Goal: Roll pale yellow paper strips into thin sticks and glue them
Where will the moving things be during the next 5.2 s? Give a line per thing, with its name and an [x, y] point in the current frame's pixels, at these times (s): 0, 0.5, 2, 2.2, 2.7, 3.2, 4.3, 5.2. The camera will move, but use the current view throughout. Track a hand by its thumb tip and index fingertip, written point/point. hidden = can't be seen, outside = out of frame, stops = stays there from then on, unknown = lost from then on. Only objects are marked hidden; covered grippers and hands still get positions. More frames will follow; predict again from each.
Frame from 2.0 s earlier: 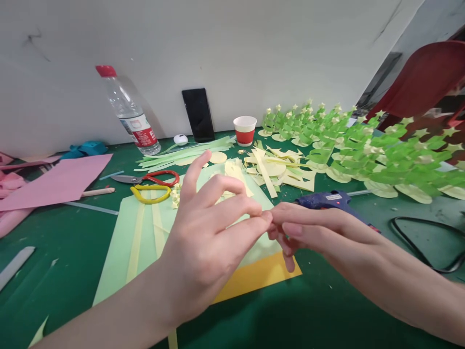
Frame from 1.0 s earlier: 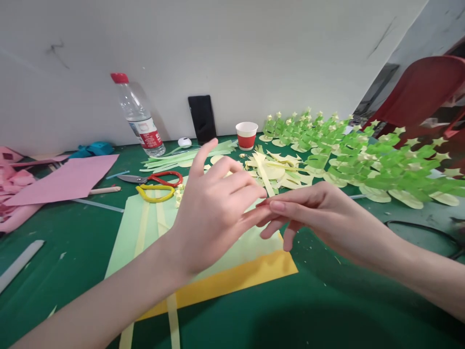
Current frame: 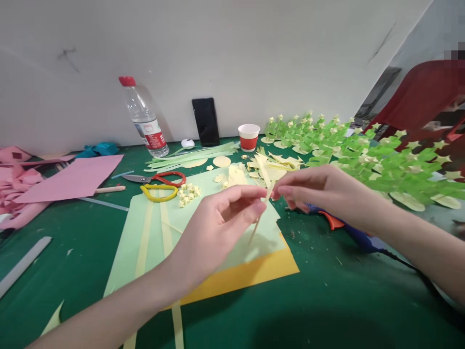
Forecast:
thin rolled pale yellow paper stick: [262, 213] [282, 230] [248, 232] [234, 254] [178, 222] [184, 230] [180, 223] [180, 223]
left hand: [263, 203]/[275, 205] [276, 211]/[283, 221] [236, 225]/[231, 238] [219, 254]/[215, 265] [227, 312]/[222, 337] [234, 340]/outside [234, 337]/outside [223, 273]/[229, 279]
right hand: [273, 186]/[275, 204] [268, 237]/[275, 251] [258, 242]/[261, 259] [252, 253]/[252, 266] [178, 206]/[187, 214] [165, 221]/[171, 213] [233, 186]/[238, 182] [235, 173]/[244, 178]

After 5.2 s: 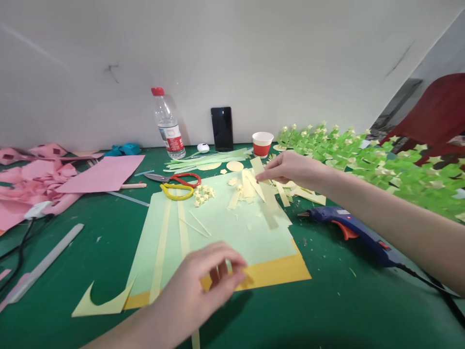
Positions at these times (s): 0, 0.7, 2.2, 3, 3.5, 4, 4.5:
pale yellow paper strip: [264, 194] [328, 268] [297, 261] [302, 259] [290, 267] [292, 265] [290, 277]
left hand: [242, 266]/[246, 273] [295, 213]/[307, 236] [300, 248]/[284, 257] [291, 230]/[296, 255] [295, 249]/[290, 259] [286, 236]/[292, 258] [298, 252]/[294, 263]
right hand: [252, 177]/[259, 182] [288, 230]/[326, 256] [294, 246]/[313, 273] [301, 233]/[314, 259] [303, 243]/[306, 271] [307, 237]/[316, 267] [312, 253]/[306, 276]

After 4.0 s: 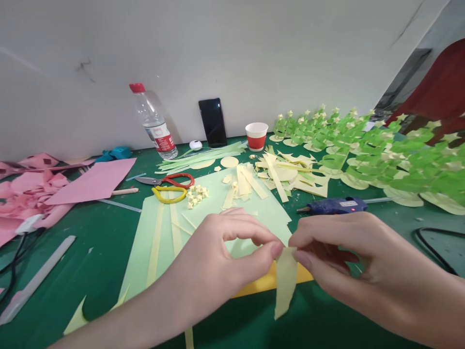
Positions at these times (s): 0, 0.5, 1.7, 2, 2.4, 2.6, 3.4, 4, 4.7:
pale yellow paper strip: [286, 281] [282, 298] [285, 268] [286, 277] [287, 272] [289, 262] [269, 307] [280, 312] [296, 315]
left hand: [278, 245]/[285, 272] [292, 266]/[287, 281] [315, 268]/[284, 288] [312, 290]/[274, 292] [307, 285]/[281, 285] [297, 269]/[295, 280] [311, 295]/[306, 290] [315, 288]/[311, 298] [312, 294]/[315, 310]
right hand: [302, 246]/[313, 282] [309, 266]/[302, 294] [304, 265]/[305, 289] [301, 270]/[295, 292] [306, 256]/[307, 287] [302, 247]/[305, 275] [294, 247]/[309, 281] [294, 261]/[307, 286] [291, 268]/[308, 290]

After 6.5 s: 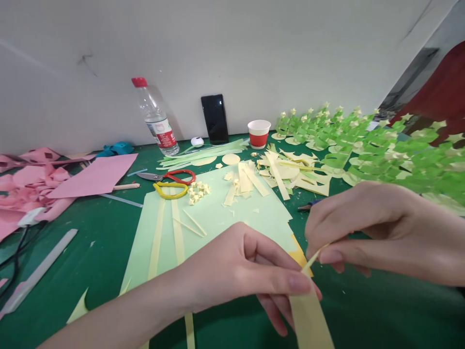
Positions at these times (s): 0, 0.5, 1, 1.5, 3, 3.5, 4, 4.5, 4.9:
pale yellow paper strip: [308, 306] [308, 300] [308, 300] [317, 292] [292, 234] [297, 244] [291, 256] [275, 235] [266, 240]
left hand: [331, 296]/[324, 303] [330, 316]/[310, 294] [336, 326]/[295, 291] [325, 289]/[352, 310] [310, 255]/[324, 273] [318, 278]/[329, 282] [321, 268]/[329, 262] [299, 249]/[293, 257] [290, 243]/[280, 257]
right hand: [303, 259]/[317, 285] [297, 276]/[309, 287] [288, 281]/[313, 297] [300, 259]/[312, 265] [293, 248]/[293, 295] [305, 292]/[311, 311] [294, 312]/[312, 335] [268, 258]/[297, 288] [285, 242]/[293, 275]

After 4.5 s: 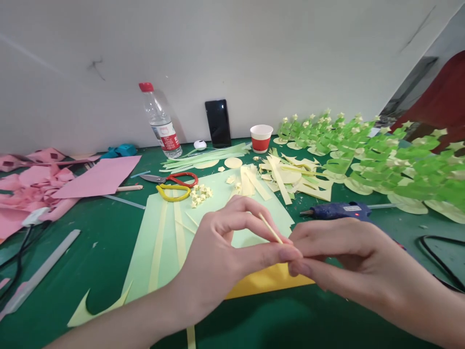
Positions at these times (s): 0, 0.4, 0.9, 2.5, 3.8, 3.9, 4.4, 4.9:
pale yellow paper strip: [279, 239] [271, 245] [280, 247] [299, 214] [310, 220] [309, 226] [293, 234] [301, 247]
left hand: [303, 254]/[298, 262] [294, 248]/[285, 261] [296, 241]/[289, 258] [260, 213]/[262, 245] [260, 214]/[251, 251] [258, 213]/[248, 265] [299, 244]/[287, 228] [297, 255]/[299, 251]
right hand: [273, 262]/[301, 292] [290, 246]/[297, 279] [298, 241]/[294, 263] [367, 229]/[319, 224] [395, 253]/[332, 228] [379, 256]/[334, 243] unknown

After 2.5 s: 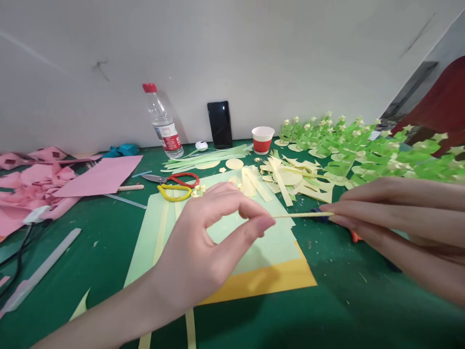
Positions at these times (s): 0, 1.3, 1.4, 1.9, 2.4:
pale yellow paper strip: [302, 215] [313, 221] [312, 227] [296, 235] [305, 248]
left hand: [263, 213]/[266, 245] [265, 214]/[256, 251] [262, 213]/[253, 265] [303, 245]/[290, 229] [301, 256]/[302, 252]
right hand: [371, 230]/[322, 225] [399, 255]/[336, 229] [382, 257]/[337, 245] unknown

